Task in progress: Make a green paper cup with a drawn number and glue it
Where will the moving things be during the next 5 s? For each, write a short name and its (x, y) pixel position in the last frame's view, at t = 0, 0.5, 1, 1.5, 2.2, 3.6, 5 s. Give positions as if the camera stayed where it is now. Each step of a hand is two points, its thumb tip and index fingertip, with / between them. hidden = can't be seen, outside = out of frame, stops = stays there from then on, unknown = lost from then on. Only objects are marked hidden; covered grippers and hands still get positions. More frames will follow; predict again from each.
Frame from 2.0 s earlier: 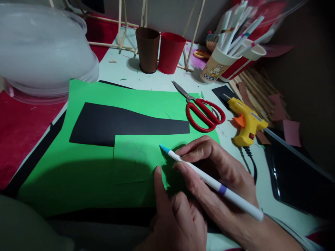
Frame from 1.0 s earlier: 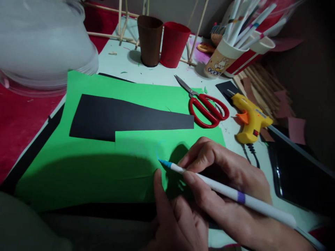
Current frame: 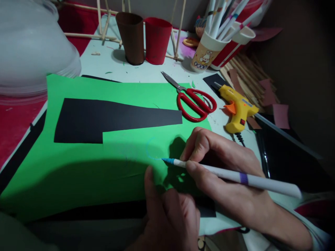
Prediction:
white marker with blue tip and purple band: (229, 176) (244, 168) (242, 168) (225, 161) (217, 161) (205, 160) (222, 150)
left hand: (181, 199)/(174, 198) (181, 202)/(173, 210) (177, 204)/(171, 209) (178, 206)/(171, 211) (182, 205)/(173, 204) (174, 202)/(170, 208) (180, 196)/(178, 197)
right hand: (189, 161)/(198, 173) (203, 156)/(211, 163) (198, 151)/(210, 159) (190, 147)/(198, 152) (182, 151)/(190, 153) (172, 158)/(179, 154) (183, 139)/(195, 146)

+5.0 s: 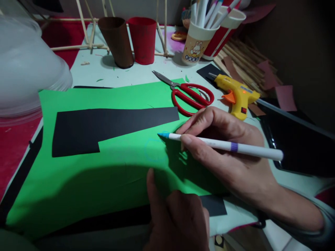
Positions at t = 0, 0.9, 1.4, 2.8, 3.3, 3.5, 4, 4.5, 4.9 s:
white marker with blue tip and purple band: (221, 145) (229, 157) (223, 158) (226, 176) (248, 157) (242, 158) (280, 124) (276, 144) (235, 152)
left hand: (188, 196)/(184, 198) (182, 200)/(175, 205) (185, 199)/(180, 199) (182, 199)/(185, 191) (184, 207)/(174, 216) unknown
right hand: (179, 138)/(193, 143) (184, 147)/(195, 158) (180, 148)/(191, 157) (178, 164)/(193, 175) (197, 143)/(212, 155) (194, 146)/(210, 157) (243, 116)/(265, 124) (230, 131)/(231, 129) (194, 141)/(202, 148)

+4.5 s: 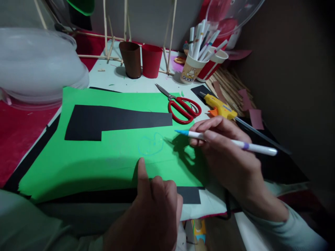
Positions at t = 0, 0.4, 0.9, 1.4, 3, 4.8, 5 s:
white marker with blue tip and purple band: (227, 142) (205, 147) (197, 143) (198, 144) (263, 195) (199, 139) (230, 135)
green paper strip with drawn marks: (150, 147) (147, 147) (146, 146) (146, 146) (121, 155) stops
left hand: (177, 203)/(162, 204) (182, 200)/(174, 204) (183, 195)/(172, 206) (185, 193)/(176, 208) (163, 232)/(169, 203) (139, 176)/(162, 173) (142, 135)/(162, 143)
right hand: (202, 132)/(203, 131) (179, 138)/(184, 143) (170, 137)/(176, 142) (170, 139)/(177, 144) (249, 169)/(219, 160) (181, 132)/(182, 131) (211, 125)/(212, 124)

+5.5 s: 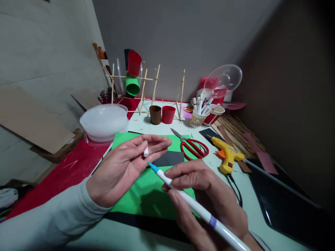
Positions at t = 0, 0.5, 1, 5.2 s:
white marker with blue tip and purple band: (196, 207) (212, 194) (213, 165) hidden
small white marker cap: (146, 151) (148, 148) (161, 169) hidden
left hand: (152, 142)/(162, 139) (161, 145)/(160, 139) (166, 171)/(173, 149) outside
right hand: (175, 193)/(173, 190) (184, 180)/(186, 181) (198, 161)/(195, 170) unknown

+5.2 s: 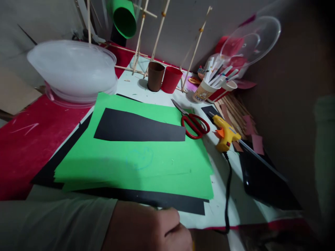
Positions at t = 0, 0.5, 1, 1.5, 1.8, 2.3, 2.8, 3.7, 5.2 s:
white marker with magenta tip and orange band: hidden (223, 134) (209, 150) (207, 151) (247, 136) (223, 171) (206, 176) (210, 200) (202, 197)
green paper strip with drawn marks: (140, 158) (141, 160) (163, 169) (163, 169) (163, 169) (140, 165) (137, 164) stops
left hand: (173, 238)/(182, 245) (185, 198)/(187, 186) unknown

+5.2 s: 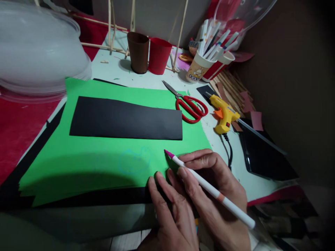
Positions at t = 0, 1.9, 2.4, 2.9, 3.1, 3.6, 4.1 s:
white marker with magenta tip and orange band: (208, 187) (203, 189) (208, 195) (211, 198) (213, 201) (219, 209) (209, 189)
right hand: (181, 171)/(184, 171) (177, 169)/(178, 170) (180, 172)/(182, 174) (180, 172)/(182, 178) (181, 174)/(183, 181) (182, 180)/(188, 192) (180, 171)/(185, 172)

